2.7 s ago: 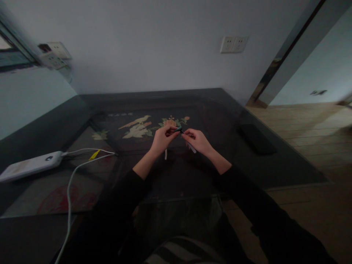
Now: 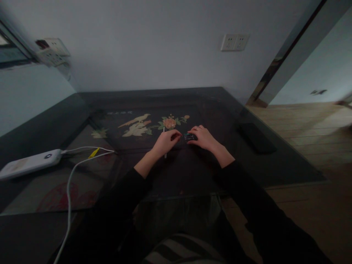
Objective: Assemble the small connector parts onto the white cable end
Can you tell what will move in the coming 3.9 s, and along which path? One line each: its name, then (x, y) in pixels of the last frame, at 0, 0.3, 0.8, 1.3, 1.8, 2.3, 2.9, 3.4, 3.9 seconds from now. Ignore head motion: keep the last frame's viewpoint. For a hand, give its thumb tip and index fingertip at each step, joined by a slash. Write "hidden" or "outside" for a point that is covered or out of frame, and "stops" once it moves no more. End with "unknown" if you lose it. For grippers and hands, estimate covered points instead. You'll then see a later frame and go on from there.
small clear plastic cartridge case: (189, 136) (185, 139) (184, 141) stops
left hand: (179, 138)/(181, 137) (178, 139)/(180, 137) (182, 147)/(181, 137) (183, 147)/(181, 139) (183, 147)/(182, 139) (183, 149)/(185, 142) (183, 150)/(184, 141) (183, 136)/(184, 132) (184, 134)/(183, 132)
right hand: (187, 143)/(187, 133) (185, 146)/(183, 137) (186, 137)/(184, 139) (187, 137)/(184, 139) (187, 138)/(184, 139) (186, 140)/(186, 140) (185, 139)/(185, 140) (185, 131)/(187, 133) (184, 133)/(185, 134)

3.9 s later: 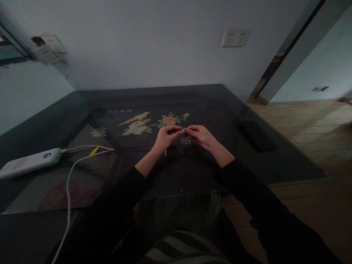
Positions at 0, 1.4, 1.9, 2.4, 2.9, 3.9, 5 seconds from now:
left hand: (184, 132)/(183, 130) (181, 137)/(182, 136) (181, 139)/(184, 133) (183, 140)/(186, 135) (182, 138)/(182, 136) (180, 139)/(182, 137) (185, 147)/(185, 139)
right hand: (184, 131)/(185, 132) (181, 134)/(184, 137) (182, 137)/(184, 138) (182, 137)/(187, 138) (186, 134)/(188, 136) (186, 139)/(186, 140) (187, 138)/(186, 139)

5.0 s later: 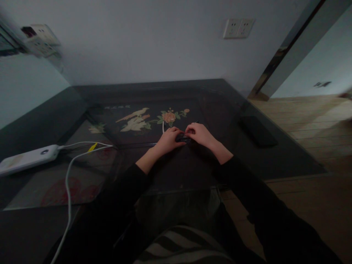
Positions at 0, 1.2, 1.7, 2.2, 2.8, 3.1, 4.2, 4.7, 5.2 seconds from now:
small clear plastic cartridge case: (185, 139) (186, 139) (187, 139) (186, 138) (186, 137) (185, 138) (212, 131) hidden hidden
thin white stick tool: (163, 128) (163, 128) (163, 128) (163, 128) (163, 128) (167, 138) (178, 138) (192, 135) (192, 134)
left hand: (185, 143)/(185, 135) (183, 136)/(183, 134) (183, 136)/(183, 134) (182, 137)/(183, 134) (181, 135)/(182, 133) (171, 129)/(173, 129) (178, 136)/(180, 136) (192, 133)/(192, 134) (193, 132)/(192, 133)
right hand: (187, 134)/(186, 135) (187, 136)/(186, 134) (187, 136)/(186, 134) (184, 139)/(185, 135) (184, 144)/(185, 136) (183, 143)/(185, 136) (206, 125)/(210, 129) (199, 134)/(198, 130) (203, 133)/(202, 131)

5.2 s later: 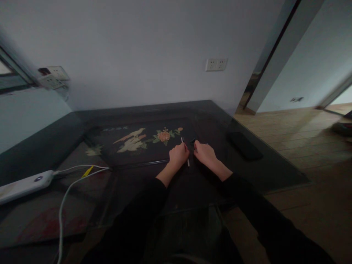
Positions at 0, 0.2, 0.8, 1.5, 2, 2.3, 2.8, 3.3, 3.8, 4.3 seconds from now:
thin white stick tool: (185, 152) (186, 152) (186, 152) (182, 143) stops
left hand: (186, 150)/(186, 150) (187, 150)/(186, 150) (188, 149)/(188, 147) (201, 161)/(201, 153) (202, 159)/(201, 152) (201, 159)/(201, 151) (200, 155)/(200, 149) (194, 170)/(195, 156) (192, 165)/(193, 155) (193, 164)/(194, 153)
right hand: (196, 150)/(195, 148) (195, 151)/(195, 149) (205, 152)/(204, 143) (205, 151)/(203, 143) (203, 150)/(201, 143) (203, 150)/(200, 142) (203, 150)/(200, 142) (202, 142)/(203, 143) stops

